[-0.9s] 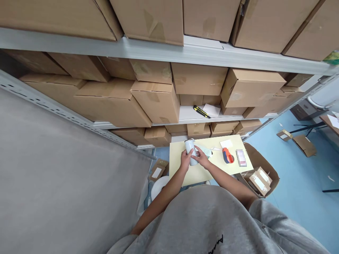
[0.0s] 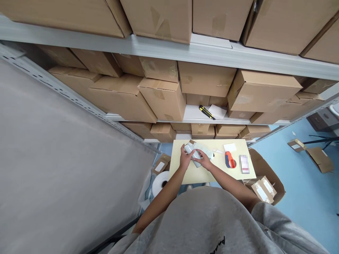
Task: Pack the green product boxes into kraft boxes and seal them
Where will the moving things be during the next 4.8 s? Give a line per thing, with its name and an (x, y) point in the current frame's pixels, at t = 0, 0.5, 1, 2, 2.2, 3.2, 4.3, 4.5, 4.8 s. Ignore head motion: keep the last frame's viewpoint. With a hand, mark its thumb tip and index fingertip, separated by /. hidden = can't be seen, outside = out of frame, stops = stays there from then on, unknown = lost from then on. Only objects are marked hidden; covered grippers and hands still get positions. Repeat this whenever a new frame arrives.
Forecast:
white cylindrical bottle: (193, 155) (179, 151) (176, 148) (183, 146) (183, 146) hidden hidden hidden hidden
green product box: (206, 150) (198, 149) (197, 150) (193, 152) (193, 152) (194, 153) (192, 150) (191, 151) (194, 153)
right hand: (192, 159)/(194, 150) (198, 156)/(199, 145) (198, 155)/(198, 146) unknown

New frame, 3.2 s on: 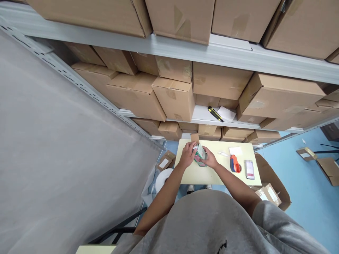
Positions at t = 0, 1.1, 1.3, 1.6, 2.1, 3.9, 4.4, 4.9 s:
left hand: (196, 148)/(196, 142) (193, 147)/(188, 143) (191, 149)/(188, 147) unknown
right hand: (200, 160)/(200, 147) (205, 150)/(207, 143) (210, 149)/(210, 146) (209, 151)/(209, 149) (215, 150)/(212, 151) unknown

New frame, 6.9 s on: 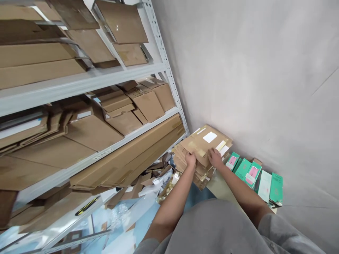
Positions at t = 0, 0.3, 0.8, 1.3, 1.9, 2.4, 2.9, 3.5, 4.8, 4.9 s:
kraft box with white labels: (206, 144) (197, 142) (207, 144) (254, 191) outside hidden hidden hidden hidden hidden
left hand: (194, 152)/(192, 148) (182, 148)/(183, 146) (186, 147)/(186, 144) (234, 184)/(233, 173) outside unknown
right hand: (208, 156)/(207, 150) (213, 147)/(217, 140) (228, 157)/(234, 156) (293, 246)/(298, 242) unknown

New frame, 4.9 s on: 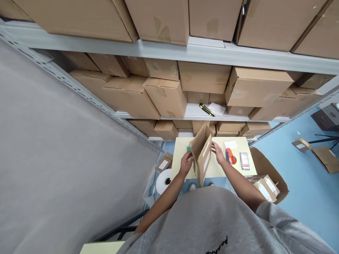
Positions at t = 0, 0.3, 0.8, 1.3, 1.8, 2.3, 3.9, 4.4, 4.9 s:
kraft box with white labels: (202, 153) (200, 155) (201, 158) (205, 160) (207, 159) (205, 159) (205, 158) stops
left hand: (194, 156)/(195, 153) (186, 164)/(182, 150) unknown
right hand: (215, 144)/(209, 142) (215, 145)/(212, 141) (212, 151)/(210, 144) (219, 145)/(218, 152) (221, 159)/(219, 156) (215, 163)/(213, 151) (217, 153)/(220, 148) (219, 152)/(221, 149) unknown

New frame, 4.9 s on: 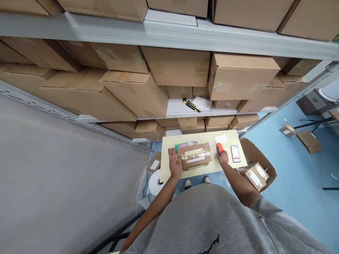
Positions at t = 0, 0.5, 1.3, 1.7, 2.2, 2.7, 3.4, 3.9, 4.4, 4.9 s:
orange and blue tape dispenser: (220, 150) (220, 149) (208, 146) (202, 149) (209, 150) (214, 150) (213, 149) (214, 149) (214, 149) (221, 146)
left hand: (178, 153)/(176, 147) (178, 153)/(178, 148) (194, 141)/(197, 143) (192, 147)/(192, 149) (177, 154)/(177, 157) (172, 159)/(170, 162) (178, 157)/(177, 163) (179, 155)/(170, 150) (194, 166)/(196, 146) (192, 165)/(197, 148)

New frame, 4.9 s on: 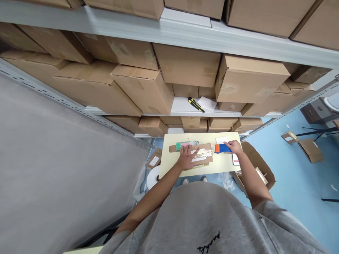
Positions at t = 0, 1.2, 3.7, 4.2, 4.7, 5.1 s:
kraft box with white labels: (199, 156) (201, 155) (196, 162) stops
orange and blue tape dispenser: (223, 148) (220, 148) (221, 159) stops
left hand: (192, 164)/(199, 148) (192, 164)/(201, 149) (185, 163)/(184, 159) (177, 162)/(174, 156) (185, 163)/(181, 154) (181, 161)/(177, 154)
right hand: (224, 140)/(231, 148) (218, 142)/(225, 147) (211, 159)/(213, 153) (207, 164)/(207, 153) (202, 170)/(208, 151) (203, 167)/(210, 151)

